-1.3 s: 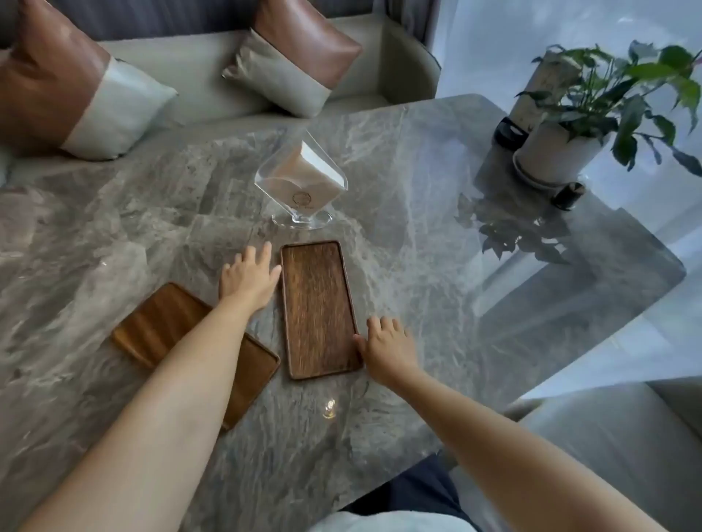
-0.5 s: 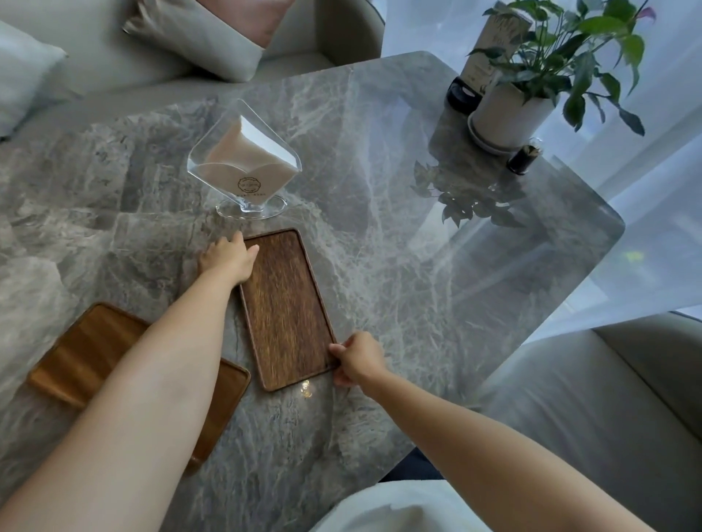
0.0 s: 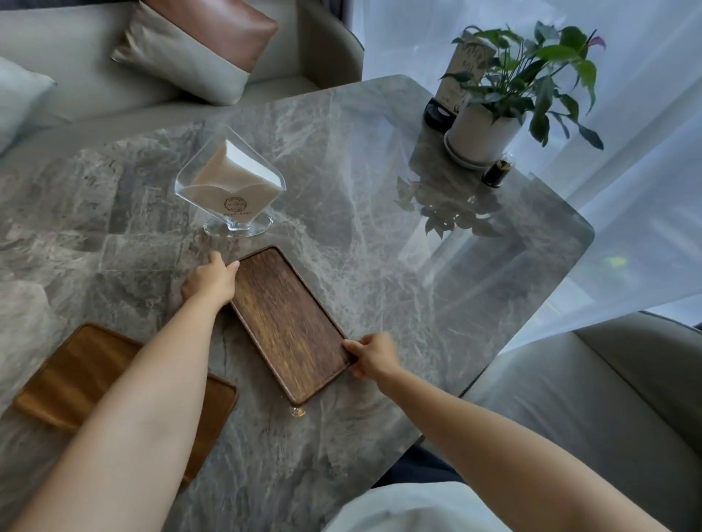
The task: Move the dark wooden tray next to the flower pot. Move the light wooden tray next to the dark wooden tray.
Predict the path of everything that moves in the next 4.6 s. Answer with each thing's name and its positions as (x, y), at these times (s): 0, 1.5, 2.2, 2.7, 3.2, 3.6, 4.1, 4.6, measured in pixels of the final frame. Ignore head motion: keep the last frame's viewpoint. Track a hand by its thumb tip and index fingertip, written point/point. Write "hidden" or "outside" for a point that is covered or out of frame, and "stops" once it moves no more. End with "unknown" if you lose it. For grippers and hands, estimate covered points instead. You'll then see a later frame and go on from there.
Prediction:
dark wooden tray: (288, 325) (451, 187) (447, 181) (442, 175) stops
left hand: (232, 259)/(211, 263) (412, 153)/(389, 157) (409, 149)/(391, 150) (409, 153)/(391, 149) (413, 145)/(399, 121) (369, 109)/(352, 68) (126, 201)/(59, 156) (41, 388)/outside
right hand: (343, 341)/(352, 357) (497, 192)/(493, 201) (494, 186)/(492, 193) (492, 182)/(492, 188) (485, 166)/(491, 171) (432, 110)/(452, 81) (214, 156)/(228, 96) (142, 351)/(154, 293)

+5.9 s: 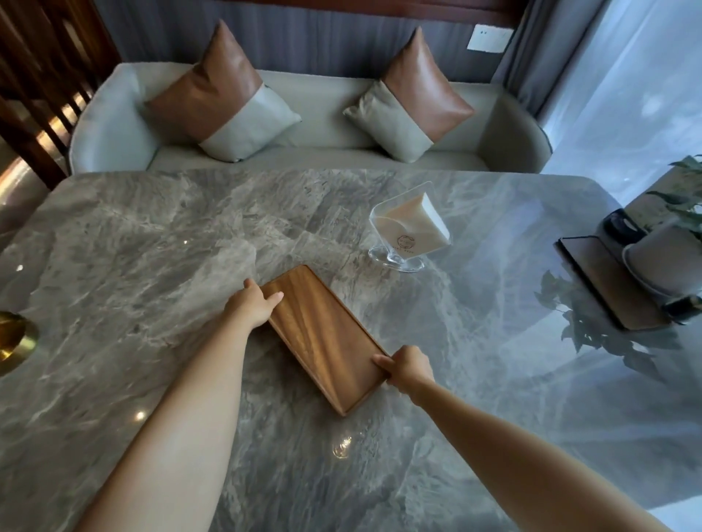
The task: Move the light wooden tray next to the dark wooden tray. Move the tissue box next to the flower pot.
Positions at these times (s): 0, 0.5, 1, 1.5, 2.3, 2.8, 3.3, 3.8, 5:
light wooden tray: (324, 338) (472, 305) (561, 312) (567, 305) (562, 290) (563, 287) (567, 281) stops
left hand: (279, 291)/(247, 286) (420, 262)/(387, 256) (507, 276)/(480, 275) (522, 262)/(493, 257) (523, 245)/(500, 239) (528, 244)/(507, 236) (538, 231)/(523, 219) (475, 173)/(465, 129) (402, 238)/(399, 211)
right hand: (373, 353)/(391, 373) (520, 323)/(544, 339) (611, 333)/(640, 345) (624, 331)/(633, 340) (617, 317)/(626, 328) (615, 316)/(624, 329) (630, 284)/(637, 297) (515, 189)/(546, 156) (445, 239)/(458, 218)

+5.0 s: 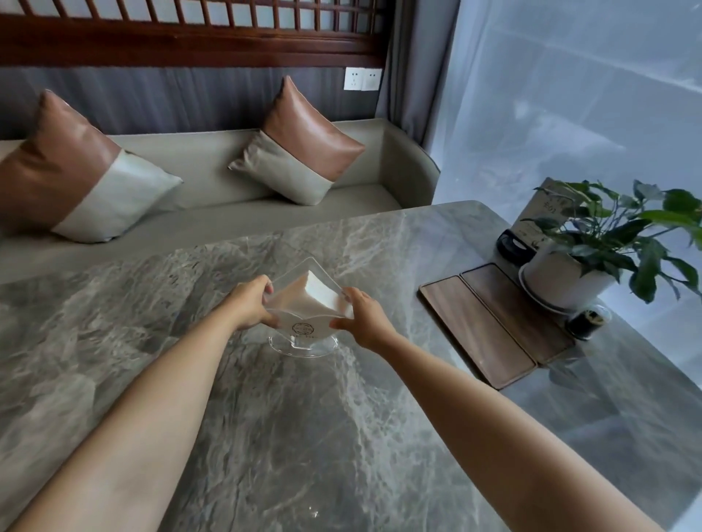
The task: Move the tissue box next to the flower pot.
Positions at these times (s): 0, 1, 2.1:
clear acrylic tissue box: (307, 309) (665, 354) outside
left hand: (282, 328)/(273, 296) (650, 350)/(637, 325) (695, 354)/(667, 332)
right hand: (331, 321)/(343, 290) outside outside

